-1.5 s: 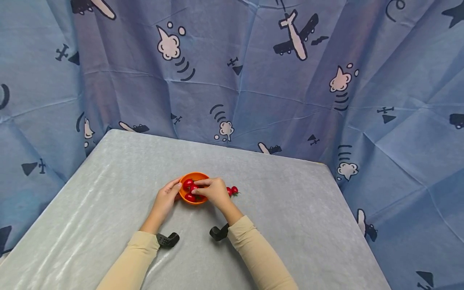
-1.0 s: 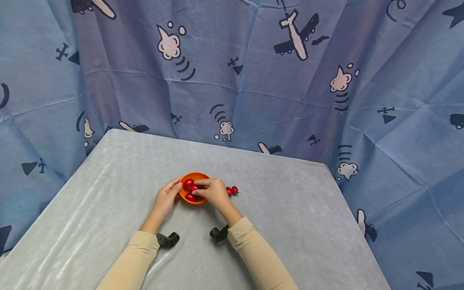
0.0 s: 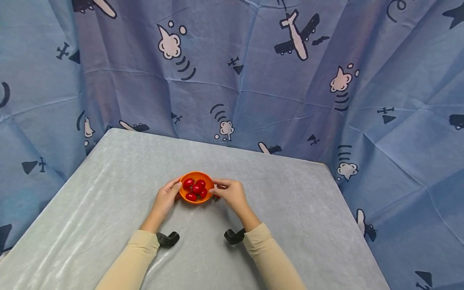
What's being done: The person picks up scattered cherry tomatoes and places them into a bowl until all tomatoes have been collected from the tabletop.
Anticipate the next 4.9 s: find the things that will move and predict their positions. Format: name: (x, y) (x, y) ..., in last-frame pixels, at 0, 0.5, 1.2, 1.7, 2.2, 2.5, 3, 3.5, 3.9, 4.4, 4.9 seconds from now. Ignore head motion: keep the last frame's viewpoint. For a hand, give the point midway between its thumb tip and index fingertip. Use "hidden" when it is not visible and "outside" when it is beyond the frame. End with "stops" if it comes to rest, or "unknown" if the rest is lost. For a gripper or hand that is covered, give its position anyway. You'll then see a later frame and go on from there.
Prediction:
right hand: (219, 185) (233, 185) (244, 183) (246, 184) (245, 184) (243, 184) (242, 186) (242, 187) (243, 187) (242, 183) (238, 180)

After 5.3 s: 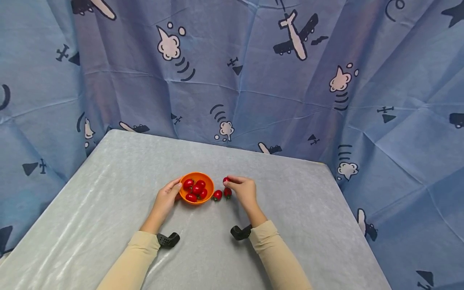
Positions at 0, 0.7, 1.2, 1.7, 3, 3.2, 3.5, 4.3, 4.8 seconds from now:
red cherry tomato: (226, 180) (216, 177) (209, 177) (204, 175) (200, 176) (199, 177) stops
right hand: (233, 179) (223, 175) (216, 174) (211, 173) (206, 174) (206, 175) (204, 175) (204, 176) (209, 175)

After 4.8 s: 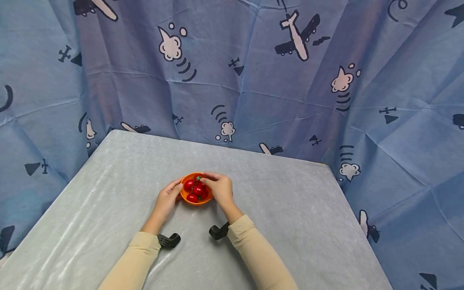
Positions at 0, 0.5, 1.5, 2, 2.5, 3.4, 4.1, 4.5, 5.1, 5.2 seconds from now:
right hand: (210, 175) (226, 175) (237, 181) (239, 183) (239, 185) (237, 187) (235, 189) (235, 190) (236, 187) (236, 186)

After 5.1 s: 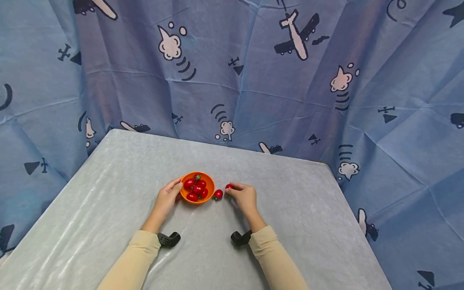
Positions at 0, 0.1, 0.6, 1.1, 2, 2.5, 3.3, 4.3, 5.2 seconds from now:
red cherry tomato: (229, 188) (229, 188) (228, 186) (225, 183) (219, 179) (214, 179) (210, 179) (206, 179) (204, 181)
right hand: (235, 186) (236, 185) (235, 183) (232, 181) (226, 176) (221, 176) (216, 177) (212, 178) (210, 178)

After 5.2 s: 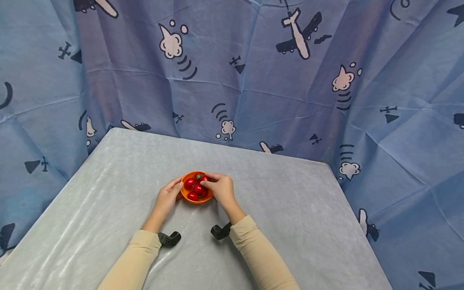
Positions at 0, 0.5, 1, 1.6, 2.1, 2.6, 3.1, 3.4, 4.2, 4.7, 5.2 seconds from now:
right hand: (211, 177) (211, 177) (216, 175) (226, 177) (230, 180) (229, 185) (228, 188) stops

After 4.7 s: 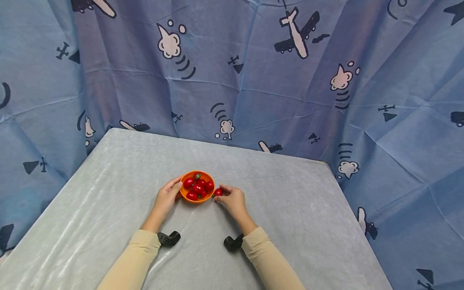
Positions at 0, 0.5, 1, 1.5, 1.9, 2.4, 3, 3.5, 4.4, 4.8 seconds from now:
red cherry tomato: (218, 193) (219, 190) (224, 185) (223, 182) (220, 180) (217, 179) (210, 178) (201, 179) (194, 181) (193, 182)
right hand: (225, 191) (225, 189) (230, 184) (230, 181) (227, 178) (223, 177) (216, 177) (207, 177) (201, 179) (199, 179)

